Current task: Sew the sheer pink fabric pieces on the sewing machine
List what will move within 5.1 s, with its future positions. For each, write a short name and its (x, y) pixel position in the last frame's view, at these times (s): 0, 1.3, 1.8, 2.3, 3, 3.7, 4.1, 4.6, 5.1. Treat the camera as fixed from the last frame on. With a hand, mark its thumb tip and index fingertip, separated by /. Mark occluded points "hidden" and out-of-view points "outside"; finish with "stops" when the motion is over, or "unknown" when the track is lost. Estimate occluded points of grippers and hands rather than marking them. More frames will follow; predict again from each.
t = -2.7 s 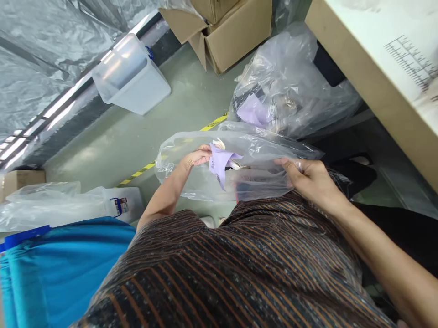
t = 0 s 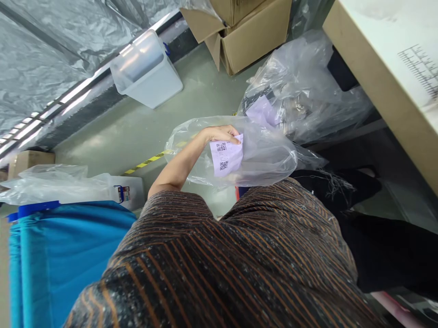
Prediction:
clear plastic bag: (231, 153) hidden (233, 152) (293, 136) stops
purple QR-code label: (227, 156) hidden (242, 148) (242, 144) (242, 144) hidden hidden hidden hidden

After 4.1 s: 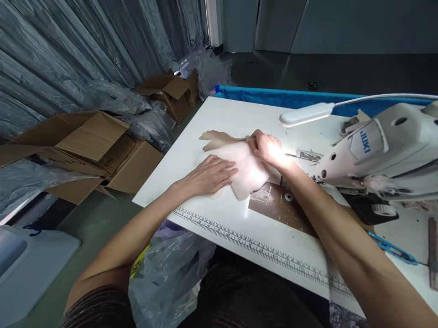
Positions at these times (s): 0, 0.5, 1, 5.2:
clear plastic bag: (161, 292) (161, 292) (161, 292) (150, 285)
sheer pink fabric pieces: (240, 171) (237, 172) (237, 172) (224, 155)
tan paper pattern piece: (226, 139) (228, 138) (247, 108) hidden
left hand: (230, 182)/(237, 173) (233, 168)/(235, 156) (234, 167)/(232, 148) (132, 303)/(136, 297)
right hand: (249, 142)/(251, 142) (252, 139)/(252, 141) (261, 132)/(253, 140) unknown

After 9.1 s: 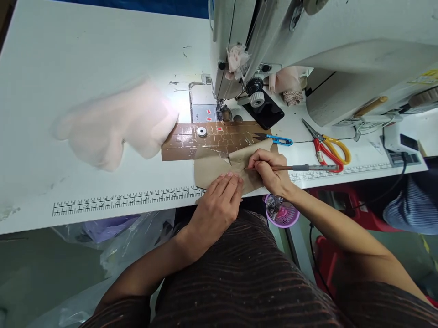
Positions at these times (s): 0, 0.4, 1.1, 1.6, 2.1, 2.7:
long brown pen: (294, 168) (285, 179) (294, 170) (295, 163) (297, 168) (264, 180)
left hand: (237, 197)/(241, 182) (234, 199)/(240, 185) (234, 198)/(240, 187) (235, 198)/(240, 186) (236, 198)/(240, 187) (213, 203)/(221, 193)
right hand: (256, 164)/(252, 173) (248, 176)/(245, 185) (256, 168)/(256, 181) (259, 164)/(259, 177) (263, 166)/(260, 178) (226, 175)/(225, 185)

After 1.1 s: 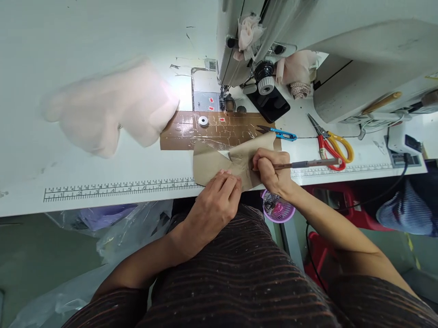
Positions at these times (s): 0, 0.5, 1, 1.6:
long brown pen: (298, 165) (299, 159) (300, 164) (263, 175)
left hand: (234, 191)/(240, 181) (235, 191)/(240, 180) (236, 192)/(240, 180) (212, 195)/(221, 186)
right hand: (258, 161)/(258, 175) (262, 158)/(261, 171) (265, 159)/(262, 172) (226, 167)/(225, 178)

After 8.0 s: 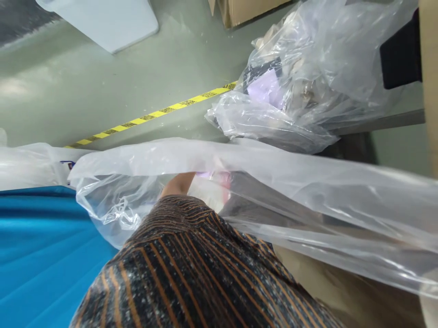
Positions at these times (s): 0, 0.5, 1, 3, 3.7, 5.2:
clear plastic bag: hidden (230, 183) (234, 153) outside stops
purple QR-code label: hidden hidden (224, 144) (309, 138) stops
tan paper pattern piece: hidden (315, 235) (322, 217) hidden hidden outside
long brown pen: hidden (425, 250) (422, 227) hidden hidden outside

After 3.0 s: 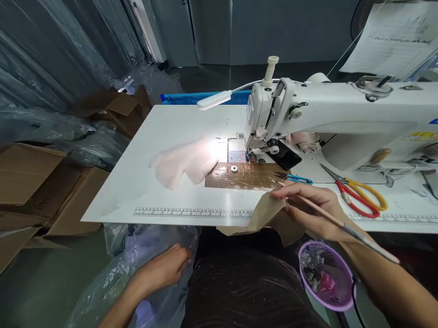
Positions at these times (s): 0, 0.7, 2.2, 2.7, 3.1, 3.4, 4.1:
tan paper pattern piece: (266, 219) (233, 226) (232, 184) (232, 178) (233, 165) (229, 162) (230, 157)
long brown pen: (339, 223) (326, 206) (307, 167) stops
left hand: (194, 262)/(199, 265) (255, 219)/(260, 207) (232, 185)/(244, 177) (245, 171)/(241, 156) (246, 159)/(242, 152) (243, 156)/(243, 152) (242, 154)/(242, 149)
right hand: (284, 207)/(272, 200) (289, 205)/(291, 215) (272, 175)/(265, 173) (258, 179)/(251, 173) (256, 170)/(250, 169) (249, 178)/(243, 174) (253, 176)/(244, 172)

